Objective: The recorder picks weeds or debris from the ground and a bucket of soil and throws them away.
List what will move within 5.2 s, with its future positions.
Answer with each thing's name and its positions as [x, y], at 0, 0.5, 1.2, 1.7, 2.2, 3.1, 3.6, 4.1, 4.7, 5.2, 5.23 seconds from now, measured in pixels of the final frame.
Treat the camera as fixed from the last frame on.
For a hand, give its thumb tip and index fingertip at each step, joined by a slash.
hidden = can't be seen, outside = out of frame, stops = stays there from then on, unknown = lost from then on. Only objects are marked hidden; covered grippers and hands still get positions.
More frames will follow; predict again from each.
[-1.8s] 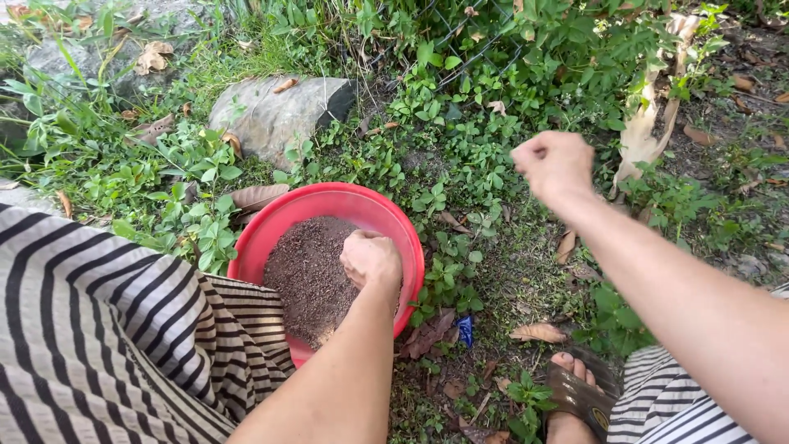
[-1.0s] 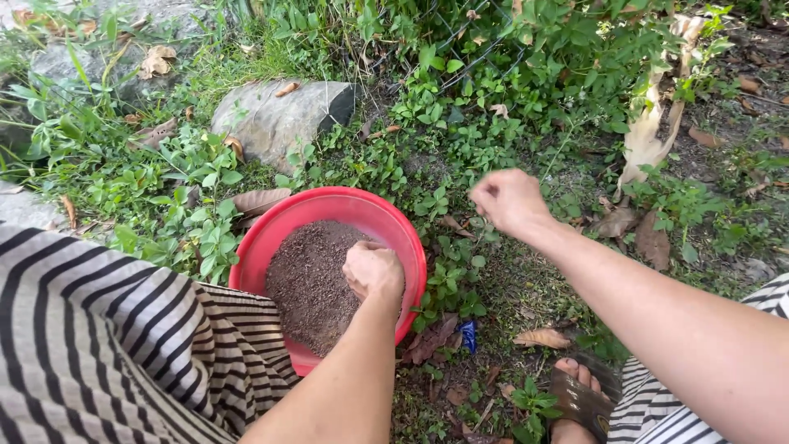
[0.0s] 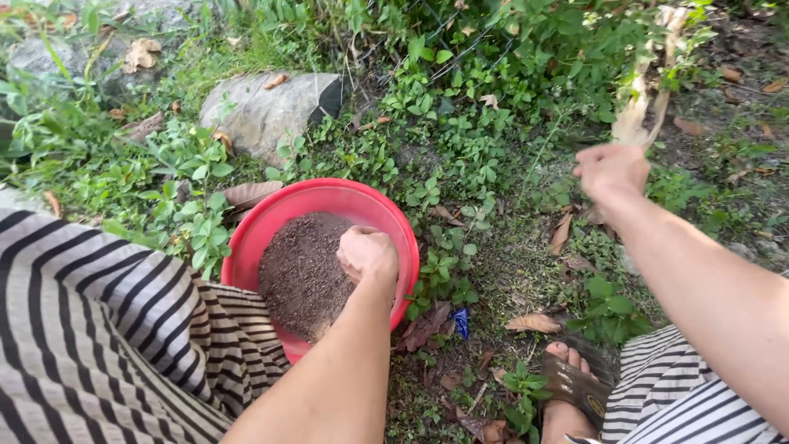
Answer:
left hand: [370, 240]/[376, 233] [367, 244]/[375, 239] [367, 245]/[373, 240] [313, 245]/[317, 238] [318, 252]/[321, 245] [366, 232]/[366, 226] [366, 238]/[371, 228] [369, 236]/[374, 230] [367, 241]/[371, 235] [373, 245]/[373, 238] [373, 245]/[373, 238]
right hand: [582, 155]/[576, 152] [514, 159]/[510, 160] [435, 212]/[437, 205] [365, 278]/[366, 281] [354, 294]/[358, 300] [448, 194]/[445, 195] [507, 157]/[506, 158] [530, 192]/[527, 194] [545, 167]/[541, 161] [464, 163]/[453, 165] [462, 168]/[451, 171]

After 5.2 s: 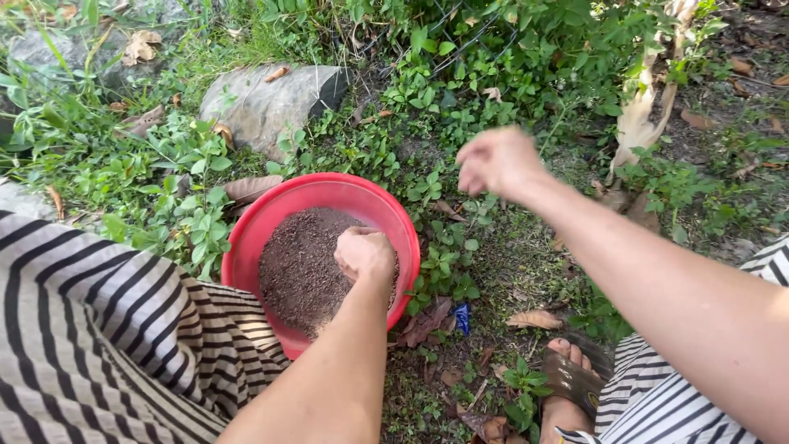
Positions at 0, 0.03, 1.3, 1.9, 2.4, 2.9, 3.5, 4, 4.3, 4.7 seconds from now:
left hand: [378, 238]/[378, 231] [378, 238]/[378, 231] [376, 240]/[382, 232] [324, 246]/[325, 240] [322, 258]/[324, 249] [328, 250]/[331, 243] [371, 235]/[370, 228] [373, 239]/[374, 233] stops
right hand: [471, 155]/[460, 158] [469, 160]/[458, 164] [567, 152]/[569, 150] [381, 255]/[377, 252] [373, 297]/[371, 288] [354, 274]/[358, 269] [449, 199]/[448, 199] [528, 155]/[529, 152] [547, 157]/[545, 156] [482, 183]/[474, 183]

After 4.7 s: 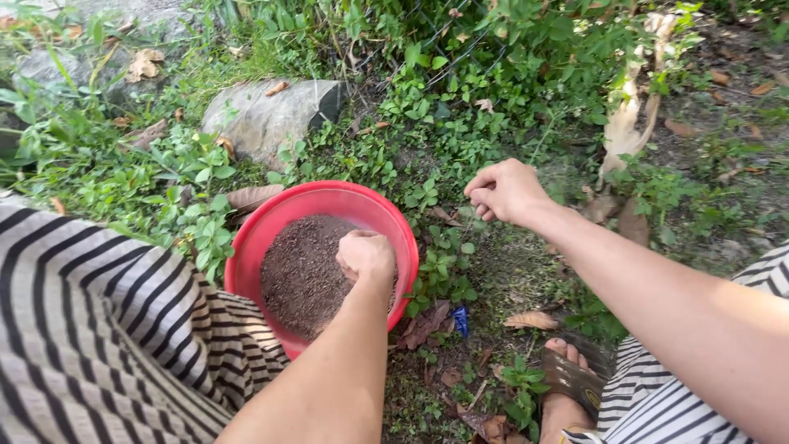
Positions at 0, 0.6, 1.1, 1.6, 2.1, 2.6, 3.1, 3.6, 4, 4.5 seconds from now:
left hand: [375, 241]/[376, 235] [379, 245]/[381, 239] [378, 245]/[382, 239] [381, 245]/[384, 239] [380, 245]/[384, 239] [366, 248]/[365, 244] [355, 291]/[352, 294] [446, 174]/[449, 174] [450, 173]/[456, 176] [485, 153]/[493, 156]
right hand: [482, 186]/[474, 185] [497, 174]/[494, 176] [517, 171]/[513, 174] [548, 183]/[543, 183] [558, 165]/[559, 163] [440, 210]/[439, 207] [411, 221]/[411, 222] [450, 279]/[448, 284] [463, 294]/[466, 295] [451, 297]/[451, 298]

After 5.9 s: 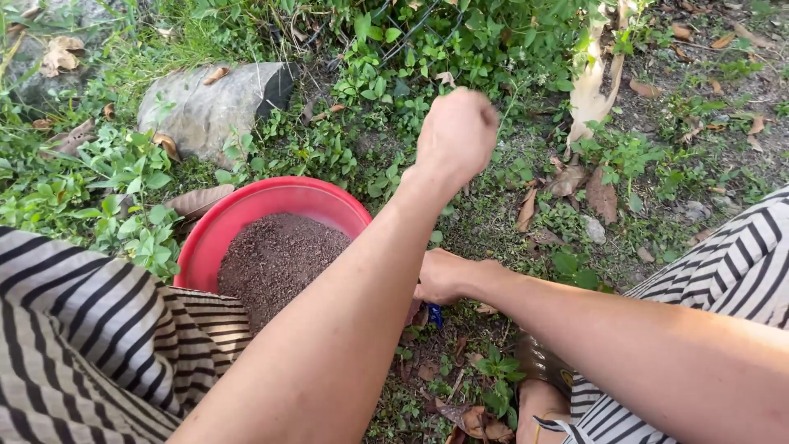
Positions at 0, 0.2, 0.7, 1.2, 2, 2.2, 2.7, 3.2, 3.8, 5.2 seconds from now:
left hand: [476, 133]/[490, 133] [463, 158]/[462, 165] [403, 133]/[408, 134] [292, 259]/[285, 252] [316, 251]/[313, 246] [387, 175]/[384, 180] [433, 152]/[436, 152] [389, 190]/[389, 192] [440, 164]/[438, 167] [313, 320]/[301, 311]
right hand: [411, 295]/[399, 281] [420, 292]/[410, 291] [411, 291]/[412, 288] [408, 294]/[408, 294] [406, 297]/[411, 296] [416, 295]/[416, 294] [417, 293]/[415, 291] [416, 296]/[416, 293] [416, 294]/[418, 292] [456, 239]/[456, 246]

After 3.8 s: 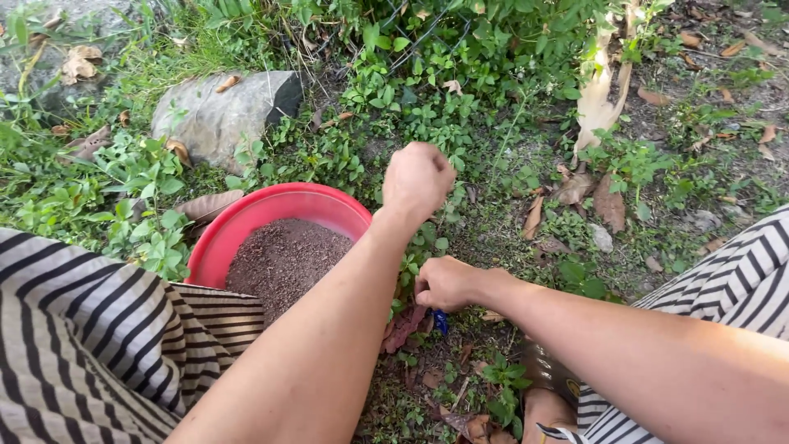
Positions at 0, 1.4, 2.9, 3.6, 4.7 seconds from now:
left hand: [446, 170]/[443, 174] [320, 323]/[308, 315] [442, 100]/[448, 98] [430, 161]/[428, 160] [409, 202]/[407, 209]
right hand: [422, 299]/[424, 297] [462, 244]/[461, 251] [471, 248]/[465, 256] stops

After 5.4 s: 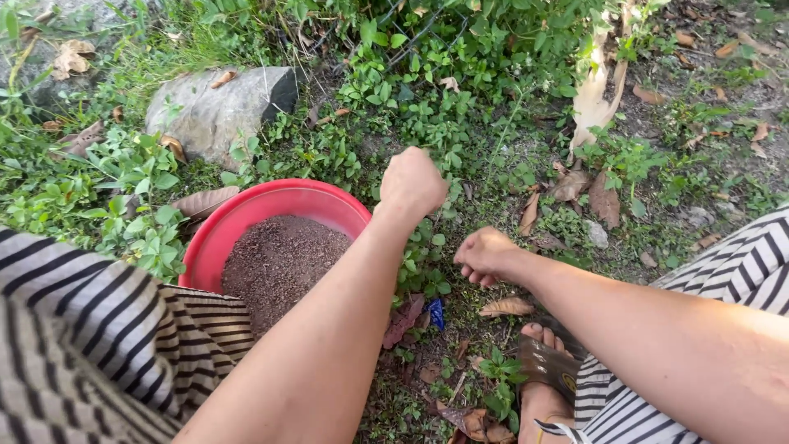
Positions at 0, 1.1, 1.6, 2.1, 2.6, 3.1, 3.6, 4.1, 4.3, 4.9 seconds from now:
left hand: [438, 171]/[432, 174] [316, 332]/[311, 324] [373, 188]/[366, 188] [428, 142]/[426, 149] [370, 206]/[368, 205] [437, 163]/[432, 170] [383, 222]/[375, 209] [450, 150]/[448, 159] [437, 166]/[435, 173] [384, 186]/[376, 187]
right hand: [462, 255]/[457, 264] [449, 267]/[447, 274] [454, 265]/[451, 273] [458, 264]/[454, 271] [456, 263]/[454, 272] [454, 263]/[451, 271] [454, 268]/[452, 275] [450, 270]/[450, 276] stops

